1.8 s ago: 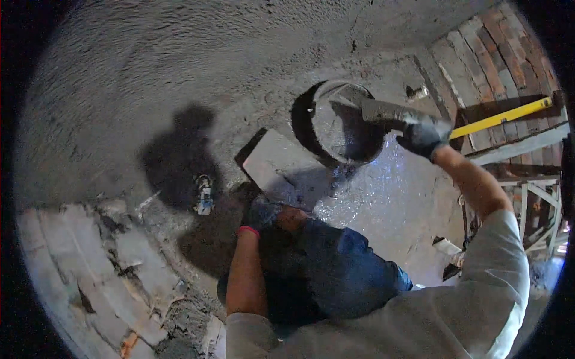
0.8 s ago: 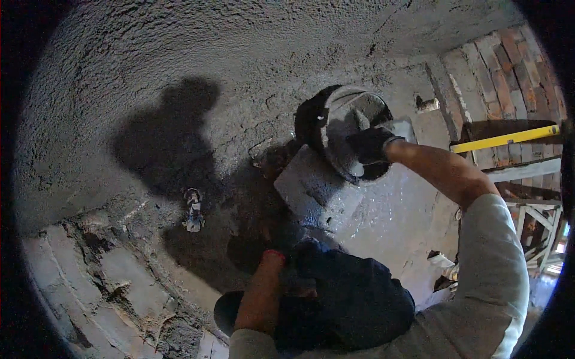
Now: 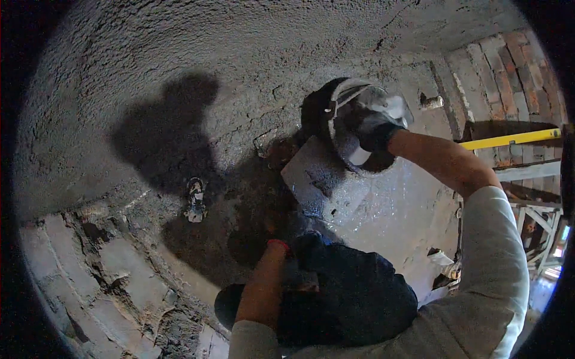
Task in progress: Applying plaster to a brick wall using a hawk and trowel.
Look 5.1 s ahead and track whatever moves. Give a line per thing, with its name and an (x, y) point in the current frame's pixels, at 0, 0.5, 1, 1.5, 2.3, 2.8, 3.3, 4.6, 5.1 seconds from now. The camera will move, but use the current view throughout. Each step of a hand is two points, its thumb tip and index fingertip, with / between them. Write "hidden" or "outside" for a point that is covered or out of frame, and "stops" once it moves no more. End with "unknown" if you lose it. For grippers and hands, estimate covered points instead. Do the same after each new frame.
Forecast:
plastering hawk board: (323, 184) (329, 179) (326, 180) (318, 172) (150, 158) (129, 135) (118, 142) (235, 83) (188, 98)
long steel plastering trowel: (376, 118) (399, 143) (379, 130) (400, 139) (287, 122) hidden hidden outside hidden
left hand: (301, 216)/(295, 209) (296, 222)/(290, 215) (296, 216)/(289, 208) (284, 200)/(282, 196) (212, 240)/(220, 247) (190, 192)/(202, 193) (187, 191)/(192, 193) (288, 151)/(293, 162) (253, 149)/(257, 159)
right hand: (359, 133)/(358, 127) (396, 161)/(383, 142) (373, 155)/(356, 140) (391, 167)/(381, 145) (287, 153)/(269, 125) (131, 19)/outside unknown

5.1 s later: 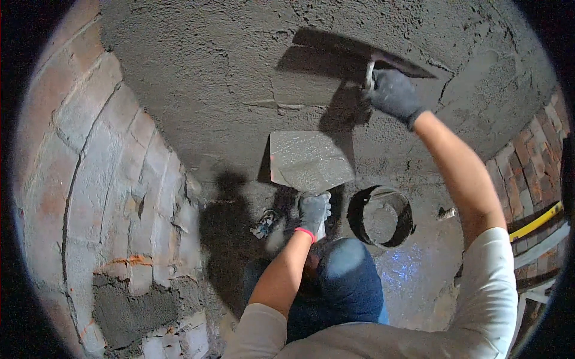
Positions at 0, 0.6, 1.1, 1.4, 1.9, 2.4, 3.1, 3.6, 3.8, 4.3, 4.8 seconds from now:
plastering hawk board: (311, 161) (312, 162) (312, 162) (302, 161) (285, 151) (292, 177) (286, 168) (272, 173) (275, 175) (274, 177) (266, 182)
long steel plastering trowel: (367, 54) (372, 74) (377, 95) (331, 176) (321, 172) (319, 134) (259, 62) (277, 69) (272, 57) (290, 21) (245, 4)
left hand: (328, 194)/(328, 199) (328, 195)/(328, 200) (332, 193)/(330, 199) (315, 198)/(317, 202) (295, 207)/(292, 201) (296, 220)/(295, 218) (301, 199)/(301, 206) (287, 200)/(285, 206) (288, 205)/(289, 212) (286, 206)/(292, 214) (279, 211)/(283, 219)
right hand: (368, 91)/(377, 88) (383, 105)/(387, 104) (378, 122)/(386, 123) (334, 205)/(339, 199) (333, 201)/(335, 187) (319, 155)/(321, 145) (262, 92)/(271, 91) (291, 91)/(294, 84) (282, 82)/(288, 79) (295, 43)/(295, 34) (259, 29)/(266, 28)

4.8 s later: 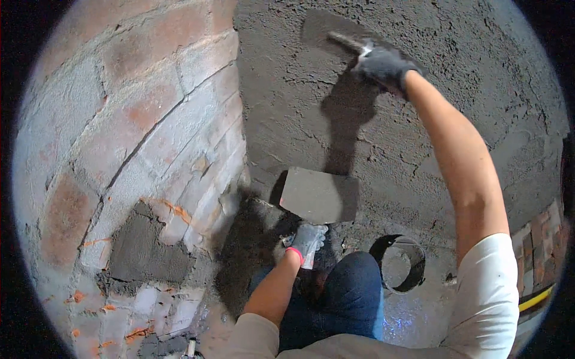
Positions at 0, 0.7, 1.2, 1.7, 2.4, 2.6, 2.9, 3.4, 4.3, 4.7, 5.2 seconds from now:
plastering hawk board: (319, 195) (332, 199) (350, 218) (359, 278) (363, 280) (360, 283) (360, 287) (361, 286) (375, 191) (358, 226) (354, 208)
long steel plastering trowel: (358, 45) (395, 85) (376, 220) (429, 258) (413, 262) (414, 262) (429, 259) (413, 256) (392, 210) (380, 183) (402, 151)
left hand: (321, 223)/(321, 231) (332, 228)/(333, 234) (350, 249)/(352, 249) (333, 285)/(333, 278) (337, 288)/(338, 286) (332, 292)/(333, 289) (329, 298)/(332, 294) (328, 288)/(331, 283) (357, 227)/(357, 229) (353, 258)/(354, 257) (357, 236)/(356, 238)
right hand: (363, 70)/(366, 71) (394, 107)/(399, 101) (378, 243)/(383, 239) (420, 263)/(422, 261) (402, 273)/(398, 262) (407, 270)/(403, 265) (418, 264)/(416, 259) (400, 261)/(395, 252) (385, 240)/(394, 236) (378, 199)/(383, 192) (397, 179)/(405, 176)

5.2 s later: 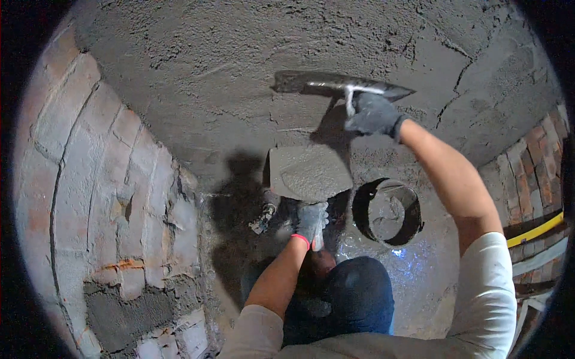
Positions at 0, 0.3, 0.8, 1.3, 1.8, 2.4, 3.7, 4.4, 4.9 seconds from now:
plastering hawk board: (310, 172) (293, 175) (289, 179) (289, 173) (322, 168) (306, 185) (282, 182) (281, 181) (292, 170)
long steel plastering trowel: (343, 87) (365, 98) (300, 98) (330, 201) (349, 194) (353, 132) (309, 95) (324, 124) (317, 186)
left hand: (325, 204)/(325, 207) (304, 209)/(307, 211) (297, 208)/(303, 212) (299, 213)/(304, 214) (320, 220)/(321, 220) (316, 215)/(317, 216) (294, 209)/(296, 213) (288, 213)/(294, 217) (282, 219)/(284, 222)
right hand: (348, 127)/(358, 118) (356, 128)/(361, 116) (305, 134)/(314, 127) (328, 226)/(333, 213) (345, 215)/(346, 202) (353, 164)/(360, 151) (313, 132)/(324, 120) (322, 146)/(325, 134) (310, 216)/(315, 201)

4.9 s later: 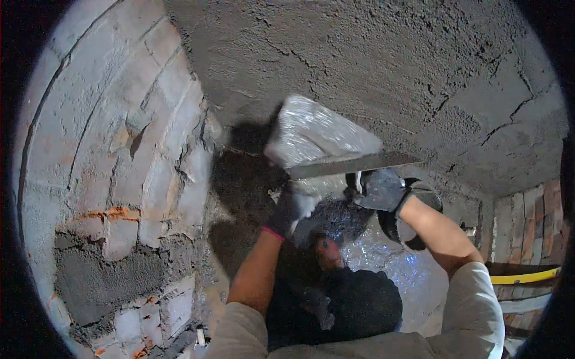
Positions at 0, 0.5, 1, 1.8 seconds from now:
plastering hawk board: (320, 142) (298, 136) (278, 156) (285, 163)
long steel plastering trowel: (355, 165) (341, 141) (309, 59) (326, 102)
left hand: (297, 195)/(299, 199) (292, 198)/(297, 199) (278, 192)/(283, 201) (287, 200)/(294, 206)
right hand: (341, 198)/(349, 181) (343, 173)/(349, 156) (300, 101)/(315, 96) (321, 132)/(331, 128)

